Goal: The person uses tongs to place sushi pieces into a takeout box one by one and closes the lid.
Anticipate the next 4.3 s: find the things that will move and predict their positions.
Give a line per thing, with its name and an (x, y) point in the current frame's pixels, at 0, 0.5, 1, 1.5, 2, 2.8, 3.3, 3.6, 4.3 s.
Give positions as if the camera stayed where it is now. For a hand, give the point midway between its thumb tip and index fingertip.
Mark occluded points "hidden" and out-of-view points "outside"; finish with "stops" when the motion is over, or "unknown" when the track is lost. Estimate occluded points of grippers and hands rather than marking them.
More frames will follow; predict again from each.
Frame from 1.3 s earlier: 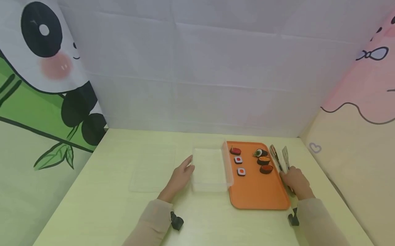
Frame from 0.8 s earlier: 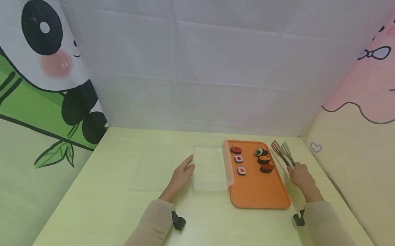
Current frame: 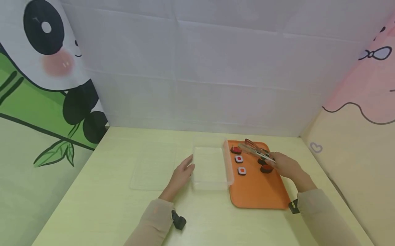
metal tongs: (262, 154) (251, 153) (253, 150) (245, 146) (239, 147) (259, 159) (256, 162) (257, 157) (243, 160)
red-topped oval sushi with green garnish: (236, 150) (235, 150) (237, 146) (229, 141) (222, 143) (218, 157) stops
square maki roll with red center: (239, 159) (239, 159) (239, 159) (239, 159) (239, 159) (239, 159) (239, 158) (240, 151) (224, 154)
right hand: (260, 161) (251, 156) (253, 156) (248, 154) (241, 154) (261, 165) (258, 168) (260, 166) (247, 164)

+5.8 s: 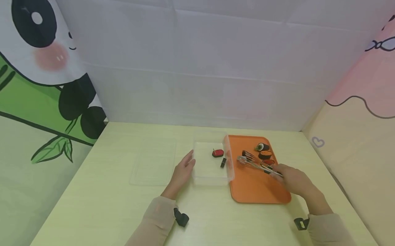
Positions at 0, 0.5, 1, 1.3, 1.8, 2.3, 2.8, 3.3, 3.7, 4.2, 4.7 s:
metal tongs: (260, 165) (244, 166) (246, 166) (264, 149) (283, 147) (276, 147) (268, 140) (239, 136) (221, 142) (218, 143) (236, 137)
square maki roll with orange-red center: (243, 159) (225, 164) (222, 175) stops
cone hand roll with green filling: (262, 147) (262, 147) (262, 147) (262, 147) (262, 147) (260, 145) (251, 138) (220, 135) (205, 143) stops
right hand: (264, 173) (252, 170) (254, 169) (269, 158) (288, 150) (281, 150) (273, 144) (246, 140) (226, 143) (221, 144) (242, 142)

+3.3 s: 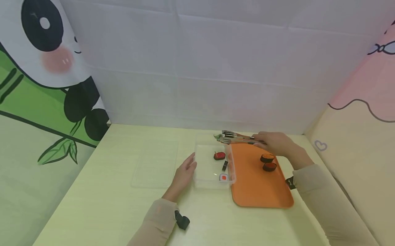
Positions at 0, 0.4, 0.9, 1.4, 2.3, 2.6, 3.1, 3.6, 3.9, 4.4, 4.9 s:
metal tongs: (241, 139) (223, 144) (220, 145) (238, 139) (287, 156) (283, 155) (271, 144) (234, 145) (224, 150) (221, 150) (238, 147)
cone hand roll with green filling: (222, 137) (206, 145) stops
orange-topped gunkan sushi: (267, 158) (267, 158) (267, 158) (267, 158) (267, 158) (267, 157) (254, 146) (216, 149) (208, 155) stops
right hand: (248, 143) (228, 145) (223, 146) (244, 145) (290, 159) (286, 159) (276, 149) (239, 150) (227, 152) (226, 154) (243, 152)

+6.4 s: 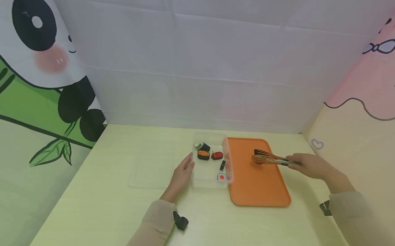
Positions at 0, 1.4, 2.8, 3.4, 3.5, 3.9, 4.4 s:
metal tongs: (276, 159) (219, 161) (264, 153) (280, 159) (281, 160) (287, 163) (286, 164)
red-topped gunkan sushi: (259, 159) (202, 164) stops
right hand: (281, 164) (222, 162) (263, 160) (276, 164) (278, 164) (284, 166) (284, 166)

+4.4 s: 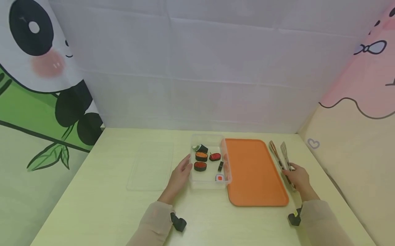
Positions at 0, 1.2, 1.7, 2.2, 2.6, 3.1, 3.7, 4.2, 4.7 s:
clear plastic lid: (151, 167) (151, 167) (151, 167) (151, 167) (150, 167) (150, 166) (154, 163) (180, 160) (203, 157)
left hand: (185, 158) (154, 155) (138, 158) (133, 161) (135, 164) (135, 164) (136, 159) (158, 154) (179, 153)
right hand: (281, 166) (219, 146) (183, 148) (164, 159) (164, 164) (162, 164) (166, 156) (190, 150) (211, 152)

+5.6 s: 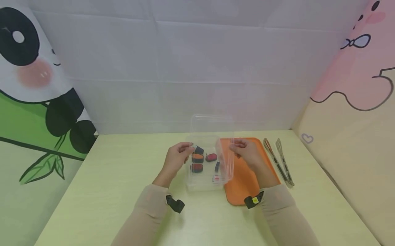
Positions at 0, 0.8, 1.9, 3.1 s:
clear plastic lid: (212, 148) (214, 147) (205, 160) hidden
left hand: (188, 146) (186, 143) (183, 154) unknown
right hand: (225, 144) (225, 141) (216, 154) unknown

